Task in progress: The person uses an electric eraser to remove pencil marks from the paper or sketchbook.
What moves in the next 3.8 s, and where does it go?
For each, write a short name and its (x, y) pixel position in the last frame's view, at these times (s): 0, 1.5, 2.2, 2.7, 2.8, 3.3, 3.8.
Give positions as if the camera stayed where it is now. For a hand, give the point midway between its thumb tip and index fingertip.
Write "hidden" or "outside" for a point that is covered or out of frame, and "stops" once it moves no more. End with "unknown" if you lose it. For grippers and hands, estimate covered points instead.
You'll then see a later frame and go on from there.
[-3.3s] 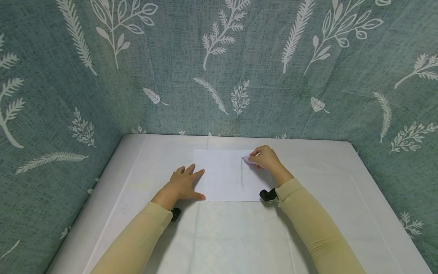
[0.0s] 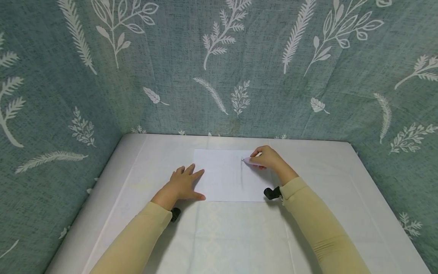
pale purple electric eraser: (251, 162) (252, 163) (252, 161) (251, 163) (252, 162) (254, 165) (270, 167)
right hand: (244, 159) (244, 159) (245, 159) (244, 161) (244, 160) (247, 162) (262, 165)

